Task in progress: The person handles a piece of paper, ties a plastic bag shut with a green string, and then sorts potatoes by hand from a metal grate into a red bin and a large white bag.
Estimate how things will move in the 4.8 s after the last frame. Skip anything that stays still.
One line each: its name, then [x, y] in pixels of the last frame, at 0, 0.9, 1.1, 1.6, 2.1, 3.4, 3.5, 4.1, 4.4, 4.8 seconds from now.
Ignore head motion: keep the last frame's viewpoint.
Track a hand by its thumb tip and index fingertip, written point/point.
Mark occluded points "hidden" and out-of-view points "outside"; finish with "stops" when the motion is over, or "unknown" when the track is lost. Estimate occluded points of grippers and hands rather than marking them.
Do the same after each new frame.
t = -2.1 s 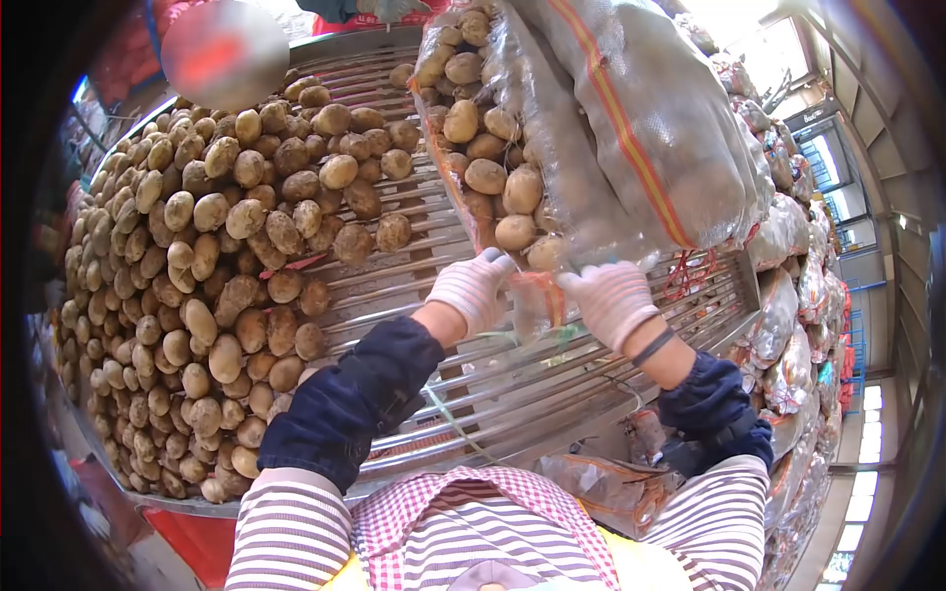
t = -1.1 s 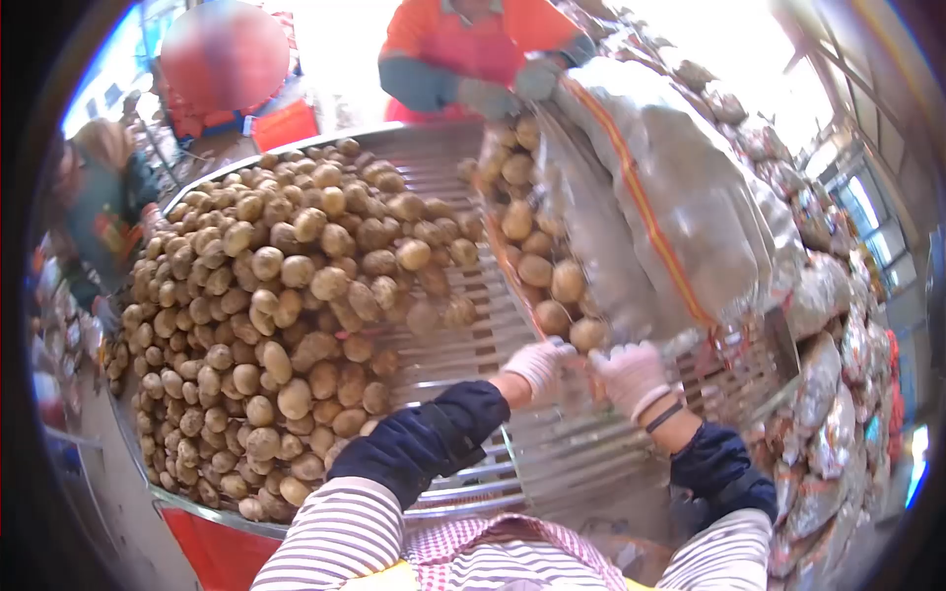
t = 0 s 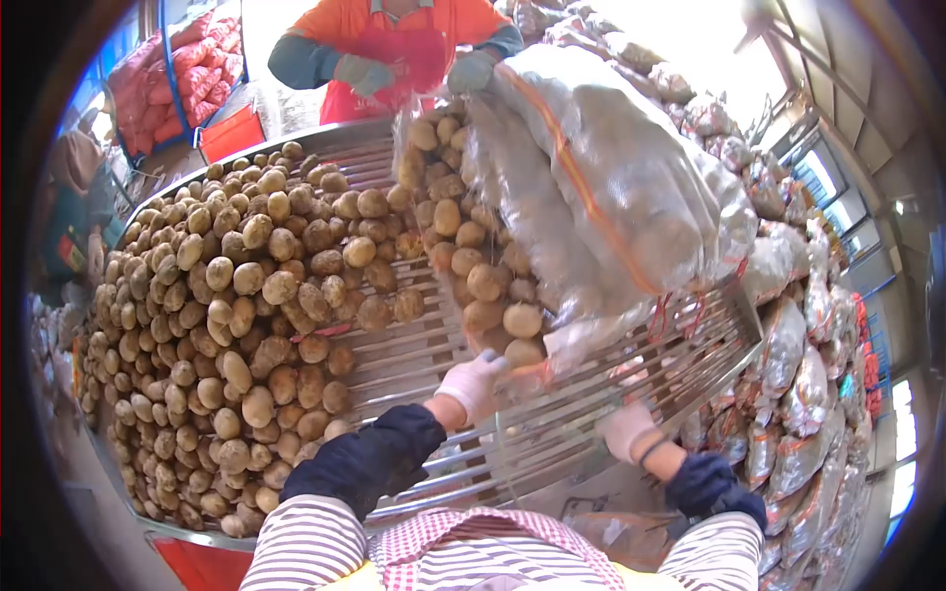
woven potato sack with orange stripe: [503, 244] [478, 211] stops
small knife with green string: hidden [687, 357] [803, 280] [758, 78] [639, 37] [562, 61] [560, 68] [609, 87] [587, 86] [566, 81]
left hand: [504, 397]/[504, 370] [531, 293]/[526, 251] [590, 215]/[587, 173] [618, 164]/[617, 133] [607, 166]/[613, 142] [602, 179]/[609, 150] [599, 180]/[607, 152] [548, 96]/[556, 75] [541, 90]/[542, 76] [530, 90]/[531, 77]
right hand: [608, 428]/[600, 425] [675, 358]/[673, 346] [774, 277]/[768, 259] [748, 40]/[748, 36] [634, 25]/[630, 22] [557, 57]/[561, 56] [558, 61]/[558, 59] [603, 76]/[601, 71] [585, 68]/[582, 64] [561, 67]/[558, 67]

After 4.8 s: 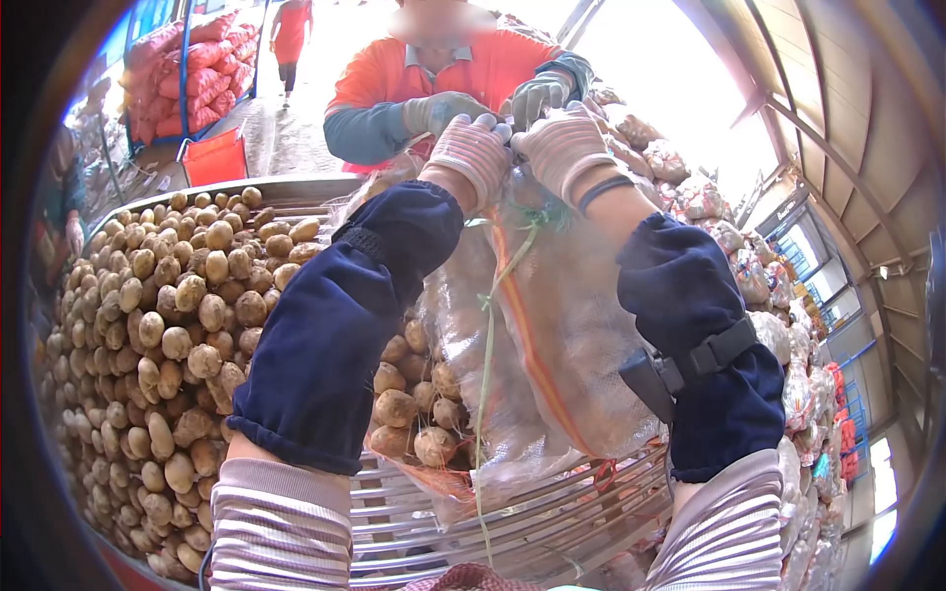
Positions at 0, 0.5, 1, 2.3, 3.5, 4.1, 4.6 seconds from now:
woven potato sack with orange and yellow stripe: [569, 295] [573, 301] [575, 292] [557, 289] [555, 285] [553, 293] [549, 290]
small knife with green string: [532, 170] [560, 190] [602, 265] [607, 308] [642, 401] [641, 403] [640, 437]
left hand: [491, 176]/[495, 158] [471, 196]/[476, 191] [490, 255]/[500, 255] [532, 347]/[521, 334] [559, 425]/[551, 409] [570, 462]/[579, 436] [584, 481]/[588, 458]
right hand: [532, 149]/[529, 147] [570, 166]/[567, 168] [607, 227]/[600, 230] [611, 277]/[602, 273] [661, 372]/[653, 373] [655, 383]/[640, 373] [666, 416]/[648, 400]

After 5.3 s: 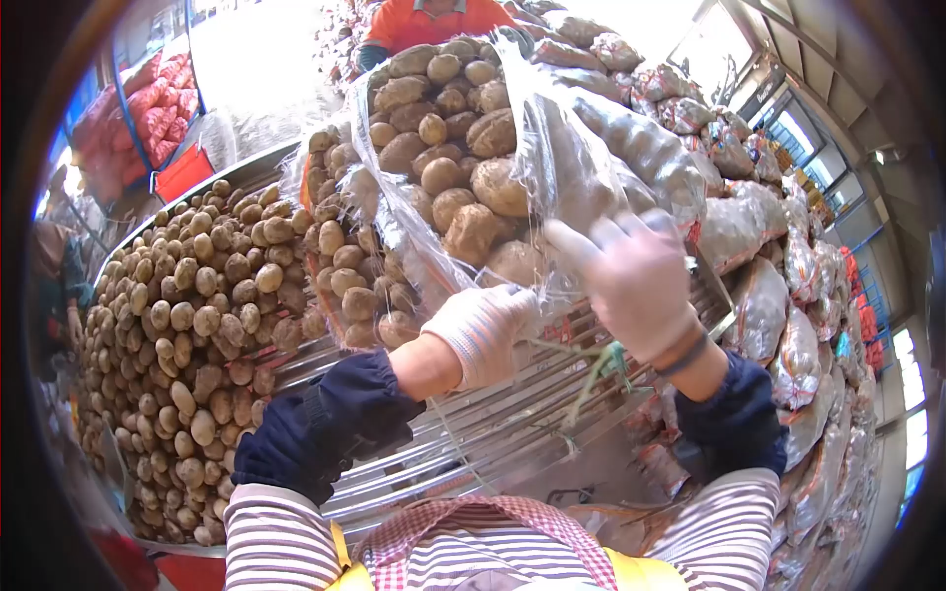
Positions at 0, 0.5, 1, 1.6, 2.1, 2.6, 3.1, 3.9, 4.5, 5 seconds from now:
woven potato sack with orange and yellow stripe: [488, 177] [504, 191] [518, 161] [485, 148] [469, 133] [238, 282] [263, 281] [226, 340] stops
small knife with green string: [599, 303] [591, 345] [591, 378] stops
handful of large potatoes: hidden hidden hidden hidden hidden hidden hidden [250, 389] [252, 407] [283, 427]
left hand: [523, 348]/[526, 321] [511, 366]/[508, 341] [541, 235]/[517, 217] [612, 254]/[589, 233] [616, 214]/[612, 208] [275, 345]/[298, 334] [217, 516]/[194, 501] [247, 435]/[212, 392] [158, 449]/[162, 424] [232, 495]/[222, 470]
right hand: [587, 263]/[562, 242] [597, 318]/[577, 287] [616, 284]/[609, 284] [594, 257]/[577, 248] [588, 245]/[589, 237] [362, 295]/[362, 289] [365, 392]/[367, 391] [311, 407]/[315, 376] [258, 434]/[232, 419] [292, 449]/[254, 422]

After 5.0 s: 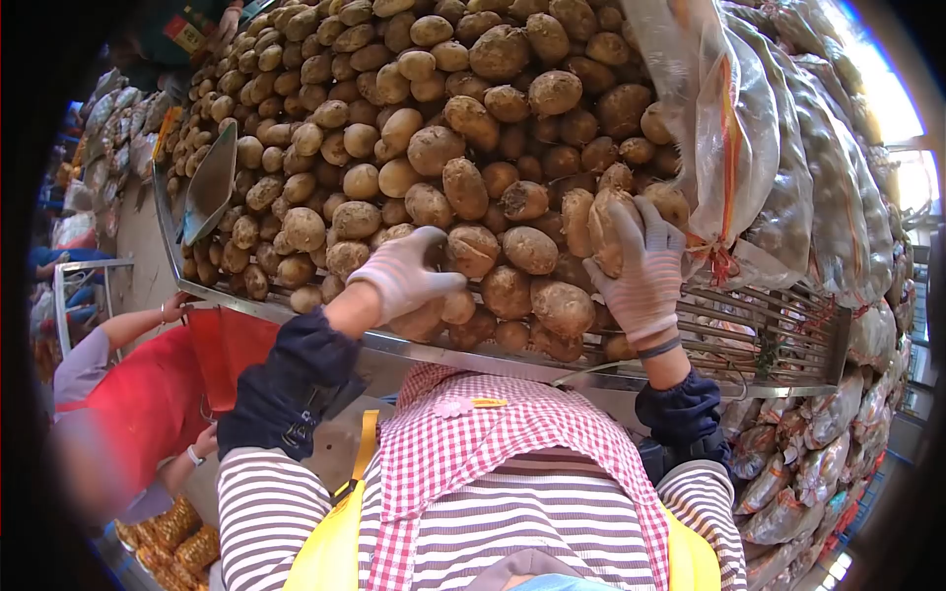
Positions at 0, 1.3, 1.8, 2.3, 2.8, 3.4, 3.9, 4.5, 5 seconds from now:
handful of large potatoes: [609, 229] [501, 279] [506, 278] [463, 326] [448, 342] [452, 375] [458, 460] [370, 569] hidden
rough brown potato: hidden hidden hidden hidden hidden [528, 203] [510, 247] [352, 484] hidden
left hand: [465, 273]/[442, 232] [475, 238]/[502, 239] [465, 251]/[481, 232] [418, 254]/[490, 265] [412, 266]/[479, 269] [405, 342]/[461, 322] [408, 463]/[427, 434] [389, 545]/[383, 544] [377, 567]/[368, 550]
right hand: [605, 259]/[612, 208] [532, 294]/[542, 227] [527, 303]/[528, 225] [503, 403]/[486, 341] [524, 220]/[535, 172] [524, 218]/[515, 177] [507, 262]/[488, 223] [365, 480]/[326, 485] [381, 509]/[337, 507]

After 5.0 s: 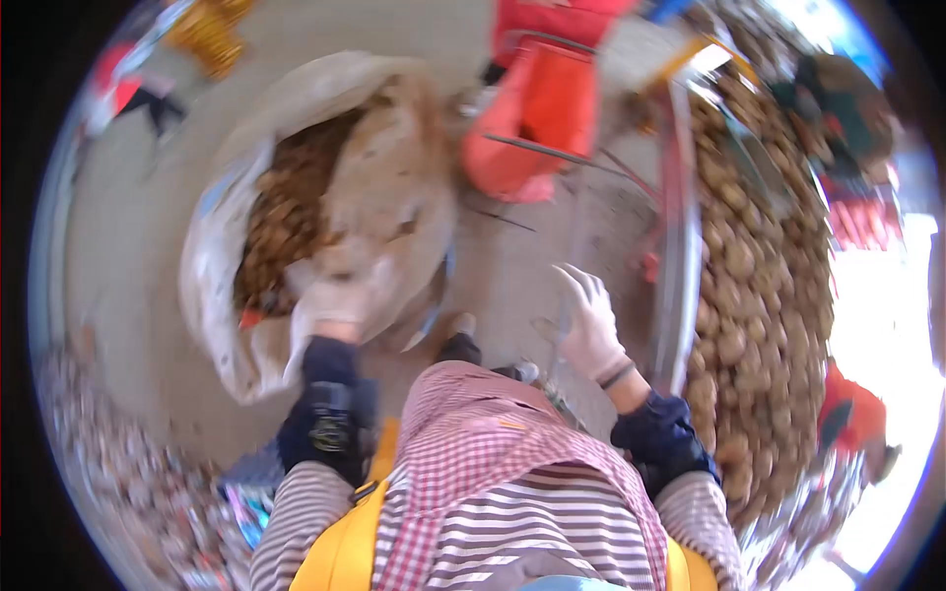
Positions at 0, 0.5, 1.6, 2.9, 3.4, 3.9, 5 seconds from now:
handful of round potatoes: hidden hidden [714, 369] [698, 452] [697, 466] [676, 467] [341, 285]
small and large potato pair: hidden hidden hidden [743, 466] [733, 502] [704, 498] [456, 260]
left hand: [309, 263]/[337, 251] [465, 234]/[474, 234] [726, 359]/[721, 360] [730, 400]/[718, 434] [727, 416]/[715, 453] [708, 417]/[695, 450] [303, 273]/[348, 266]
right hand: [533, 327]/[546, 270] [637, 401]/[665, 379] [729, 478]/[756, 478] [724, 467]/[750, 469] [728, 498]/[742, 501] [700, 507]/[711, 495] [471, 284]/[467, 244]

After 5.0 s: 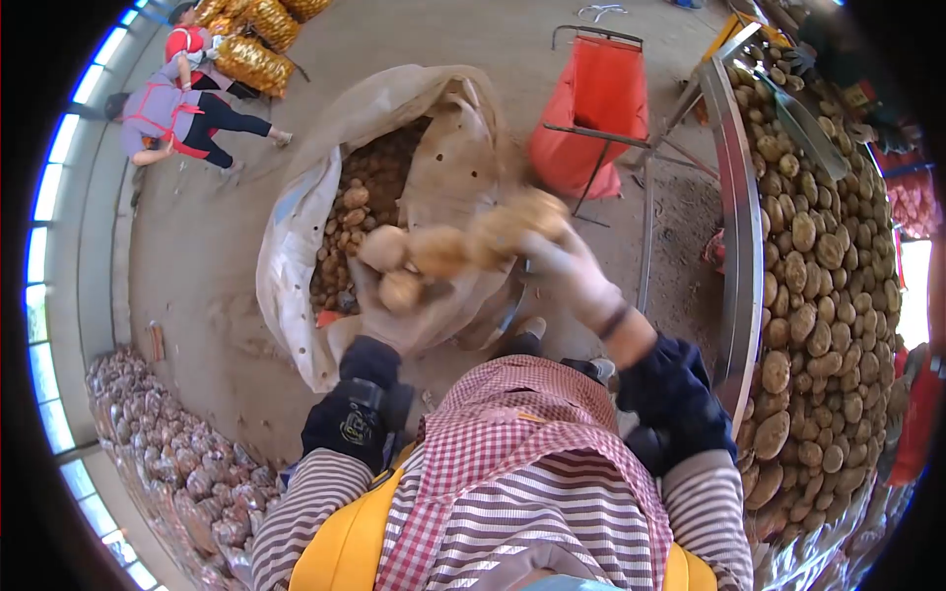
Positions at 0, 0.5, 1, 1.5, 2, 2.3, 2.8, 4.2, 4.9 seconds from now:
large oblong potato: [771, 433] [771, 433] [771, 433] [790, 449] [800, 411] [808, 419] [803, 417] [789, 415] [780, 434]
small round potato: [832, 456] [832, 456] [832, 456] [831, 456] [780, 452] [780, 462] [780, 463] [764, 462] [758, 471]
large knobbly potato: hidden hidden hidden [841, 451] [841, 451] [841, 451] [841, 451] [815, 437] [796, 509]
left hand: [374, 253]/[418, 245] [493, 225]/[517, 236] [794, 435]/[781, 437] [826, 449]/[801, 464] [824, 426]/[817, 443] [830, 428]/[824, 451] [828, 428]/[822, 448] [805, 454]/[803, 444] [802, 465]/[795, 459]
right hand: [532, 244]/[528, 213] [734, 367]/[777, 350] [759, 482]/[784, 484] [829, 475]/[849, 477] [802, 500]/[825, 498] [801, 511]/[813, 508] [806, 503]/[822, 497] [829, 441]/[814, 433] [800, 523]/[799, 503]

